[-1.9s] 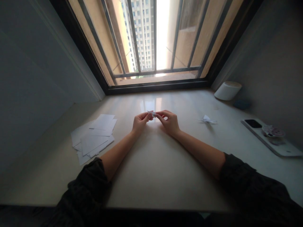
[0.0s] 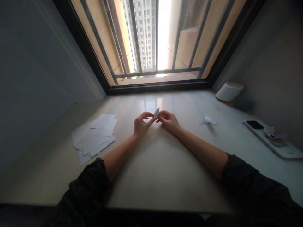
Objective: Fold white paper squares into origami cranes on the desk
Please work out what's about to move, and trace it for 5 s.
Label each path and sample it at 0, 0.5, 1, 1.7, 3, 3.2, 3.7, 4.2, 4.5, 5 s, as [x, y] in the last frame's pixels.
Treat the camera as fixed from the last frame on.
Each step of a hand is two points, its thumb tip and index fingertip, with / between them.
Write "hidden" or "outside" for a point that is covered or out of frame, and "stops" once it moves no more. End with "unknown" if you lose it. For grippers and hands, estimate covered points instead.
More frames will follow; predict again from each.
left hand: [157, 118]/[154, 116] [154, 116]/[152, 110] [155, 116]/[156, 117] [158, 119]/[156, 120] [157, 118]/[156, 120] [158, 119]/[157, 120] [157, 118]/[156, 119] stops
right hand: [157, 116]/[157, 116] [156, 116]/[156, 116] [157, 116]/[155, 113] [157, 116]/[156, 116] [161, 111]/[160, 114] [159, 112]/[158, 112] [160, 112]/[159, 113] [161, 112]/[160, 113] [159, 114]/[159, 114] [158, 115]/[158, 114]

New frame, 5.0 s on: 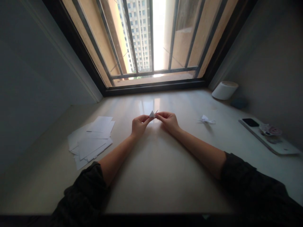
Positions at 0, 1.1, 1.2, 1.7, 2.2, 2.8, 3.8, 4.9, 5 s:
left hand: [153, 118]/[153, 119] [155, 120]/[155, 121] [156, 121]/[155, 122] [153, 122]/[150, 124] [152, 116]/[153, 114] [155, 120]/[154, 120] [155, 119]/[153, 121] [153, 118]/[153, 119] [153, 118]/[153, 118]

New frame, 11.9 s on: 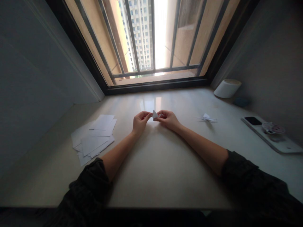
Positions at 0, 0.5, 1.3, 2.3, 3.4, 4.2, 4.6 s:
right hand: [154, 120]/[156, 118] [154, 119]/[155, 117] [154, 118]/[155, 120] [155, 116]/[155, 117] [154, 118]/[155, 118] [160, 110]/[156, 113] [158, 113]/[156, 113]

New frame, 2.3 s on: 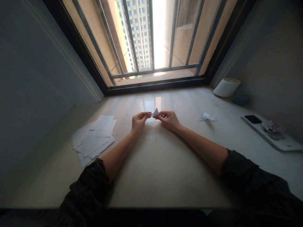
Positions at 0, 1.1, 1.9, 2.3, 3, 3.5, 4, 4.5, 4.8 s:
left hand: [151, 114]/[151, 114] [151, 114]/[151, 113] [151, 113]/[151, 113] [150, 113]/[150, 111] [152, 114]/[154, 115] [151, 114]/[154, 114] [153, 115]/[155, 113] [154, 115]/[153, 120] [153, 114]/[153, 119]
right hand: [155, 116]/[155, 117] [154, 118]/[155, 118] [159, 110]/[156, 113] [157, 113]/[155, 113] [157, 115]/[157, 115] [157, 115]/[156, 116] [158, 113]/[160, 115] [156, 115]/[158, 118] [158, 112]/[158, 117]

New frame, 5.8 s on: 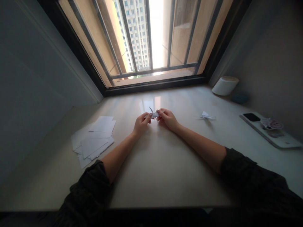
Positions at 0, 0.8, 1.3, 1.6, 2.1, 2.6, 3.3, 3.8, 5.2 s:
left hand: [152, 114]/[152, 120] [152, 114]/[151, 120] [150, 113]/[149, 118] [150, 114]/[148, 118] [152, 115]/[151, 119] [152, 114]/[152, 116] [155, 118]/[152, 110] [157, 119]/[155, 115] [151, 116]/[149, 109]
right hand: [157, 111]/[158, 117] [156, 112]/[156, 118] [156, 112]/[155, 118] [158, 109]/[155, 116] [156, 112]/[155, 117] [159, 109]/[156, 113] [158, 112]/[154, 110] [159, 115]/[153, 112] [150, 119]/[152, 122]

